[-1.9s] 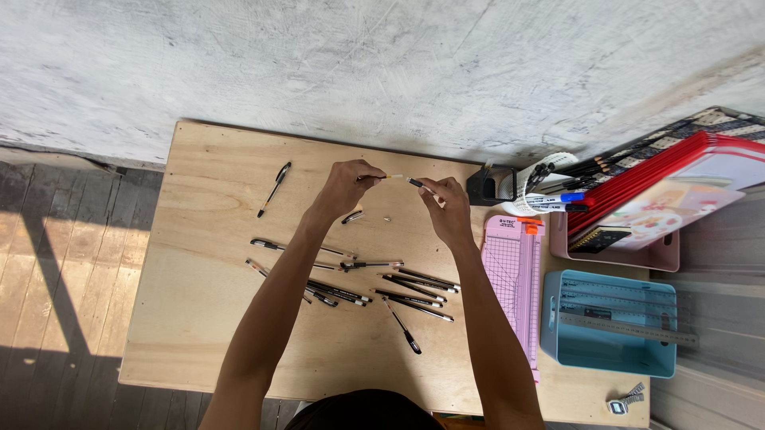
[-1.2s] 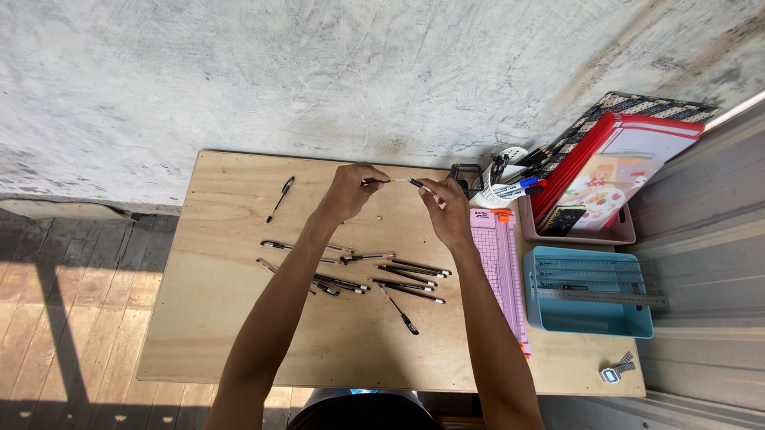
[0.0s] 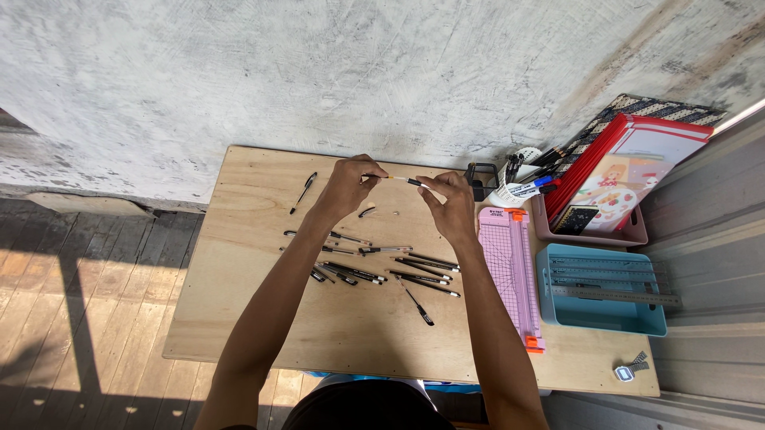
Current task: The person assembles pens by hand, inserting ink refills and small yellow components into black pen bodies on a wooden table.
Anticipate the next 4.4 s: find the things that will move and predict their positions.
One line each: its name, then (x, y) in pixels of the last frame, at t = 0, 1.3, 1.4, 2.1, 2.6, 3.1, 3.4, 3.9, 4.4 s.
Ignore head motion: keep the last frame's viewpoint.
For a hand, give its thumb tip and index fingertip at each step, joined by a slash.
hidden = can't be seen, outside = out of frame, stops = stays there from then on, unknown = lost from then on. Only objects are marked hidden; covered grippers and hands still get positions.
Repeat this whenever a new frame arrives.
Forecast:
clear pen barrel with black grip: (426, 186) (415, 197) (412, 196) (408, 189) (399, 182) (389, 188) (398, 202) (415, 215) (425, 212)
small silver pen tip cone: (396, 213) (396, 213) (396, 213) (396, 213) (396, 213) (396, 213) (395, 211) (393, 208) (399, 197)
left hand: (378, 179)/(386, 175) (374, 186)/(383, 182) (382, 190)/(390, 185) (383, 192)/(386, 175) (376, 183)/(376, 180) (367, 192)/(367, 173) (364, 212)/(362, 192) (391, 218)/(391, 207) (401, 203)/(398, 198)
right hand: (420, 192)/(418, 177) (412, 197)/(410, 194) (409, 197)/(406, 193) (404, 191)/(402, 186) (394, 183)/(392, 179) (385, 190)/(383, 188) (393, 204)/(394, 202) (410, 217)/(410, 212) (421, 215)/(420, 209)

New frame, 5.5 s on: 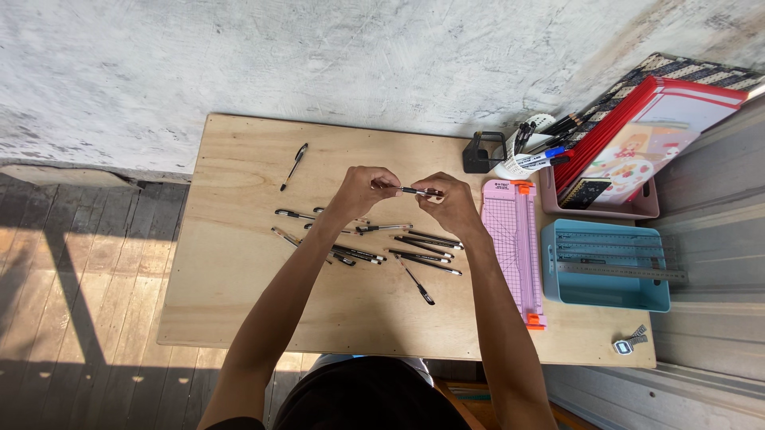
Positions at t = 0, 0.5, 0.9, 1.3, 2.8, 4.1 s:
clear pen barrel with black grip: (420, 192) (426, 197) (423, 202) (417, 200) (415, 183) (448, 129)
clear pen cap with black clip: hidden hidden hidden hidden (371, 178) (389, 119)
small silver pen tip cone: (398, 189) (405, 193) (397, 200) (390, 199) (393, 178) (422, 121)
left hand: (401, 192)/(399, 188) (403, 186)/(396, 181) (400, 199)/(395, 185) (395, 200)/(394, 192) (376, 175)/(376, 181) (394, 128)/(392, 114)
right hand: (416, 199)/(413, 188) (417, 201)/(415, 191) (415, 206)/(414, 198) (413, 206)/(411, 197) (421, 188)/(419, 182) (458, 137)/(454, 127)

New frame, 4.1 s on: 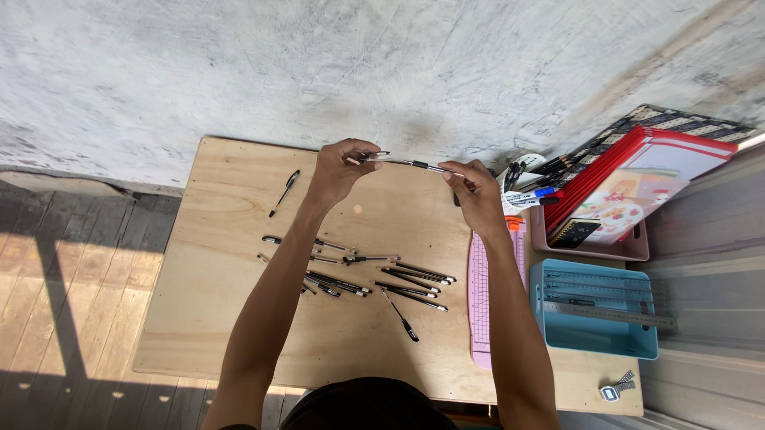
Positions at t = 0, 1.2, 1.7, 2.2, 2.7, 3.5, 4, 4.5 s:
clear pen barrel with black grip: (434, 167) (468, 207) (502, 203) (570, 181) (581, 173) (536, 172) hidden hidden
clear pen cap with black clip: (374, 156) (441, 200) (471, 193) (558, 152) hidden hidden hidden hidden
left hand: (380, 164)/(378, 150) (439, 211)/(440, 195) (481, 207)/(486, 192) (564, 169)/(565, 163) (574, 177)/(576, 166) (528, 176)/(534, 173) (524, 176)/(530, 172) (462, 176)/(465, 173)
right hand: (444, 177)/(441, 165) (482, 219)/(477, 205) (528, 210)/(523, 201) (587, 204)/(583, 205) (587, 169)/(590, 158) (541, 173)/(543, 168) (562, 166)/(563, 166) (528, 189)/(528, 190)

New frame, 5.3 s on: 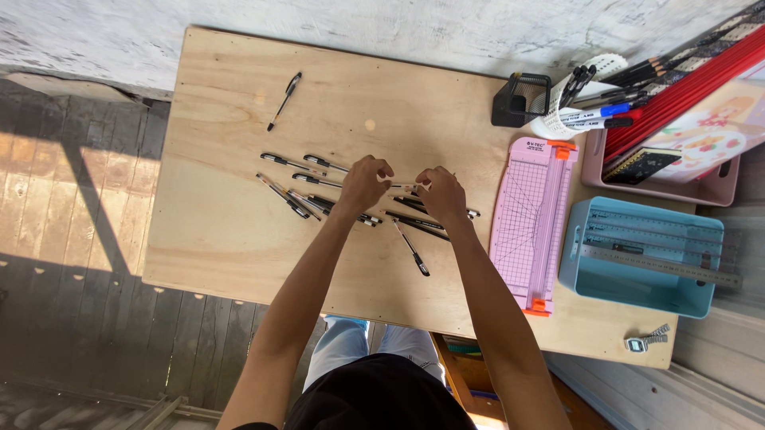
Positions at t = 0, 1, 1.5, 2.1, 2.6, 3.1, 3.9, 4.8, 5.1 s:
black pencil with white end: hidden (472, 119) (439, 132) (414, 137) (407, 132) (403, 134) (421, 142) (437, 149) (511, 145)
left hand: (388, 184)/(389, 176) (422, 121)/(419, 98) (445, 151)/(427, 124) (349, 123)/(402, 125) (379, 129)/(383, 101) (339, 115)/(376, 112) (372, 136)/(395, 127) (386, 128)/(409, 132) (514, 146)/(512, 138)
right hand: (418, 189)/(419, 182) (542, 139)/(539, 133) (478, 152)/(474, 134) (508, 167)/(456, 148) (434, 146)/(431, 138) (488, 155)/(437, 137) (498, 169)/(452, 145) (500, 170)/(499, 165) (566, 179)/(556, 172)

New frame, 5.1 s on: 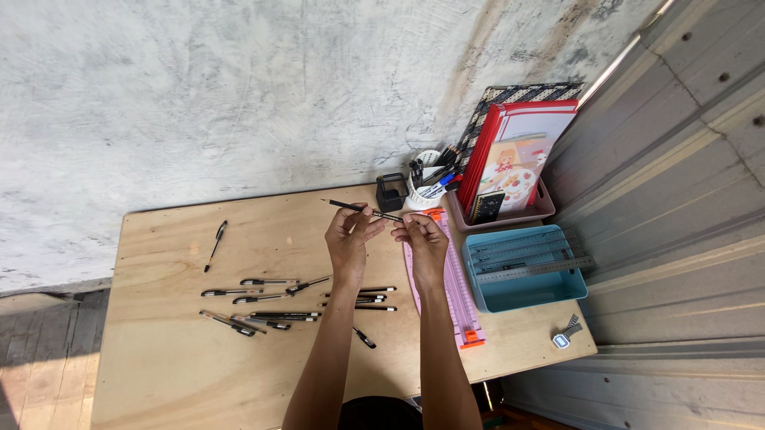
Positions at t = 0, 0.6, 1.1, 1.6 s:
black pencil with white end: (371, 213) (442, 154) (430, 150) (432, 157)
left hand: (366, 211)/(366, 208) (439, 162)/(442, 156) (427, 156)/(425, 148) (425, 158)/(421, 152)
right hand: (409, 220)/(404, 219) (442, 155)/(442, 142) (433, 152)/(433, 142) (447, 145)/(448, 137)

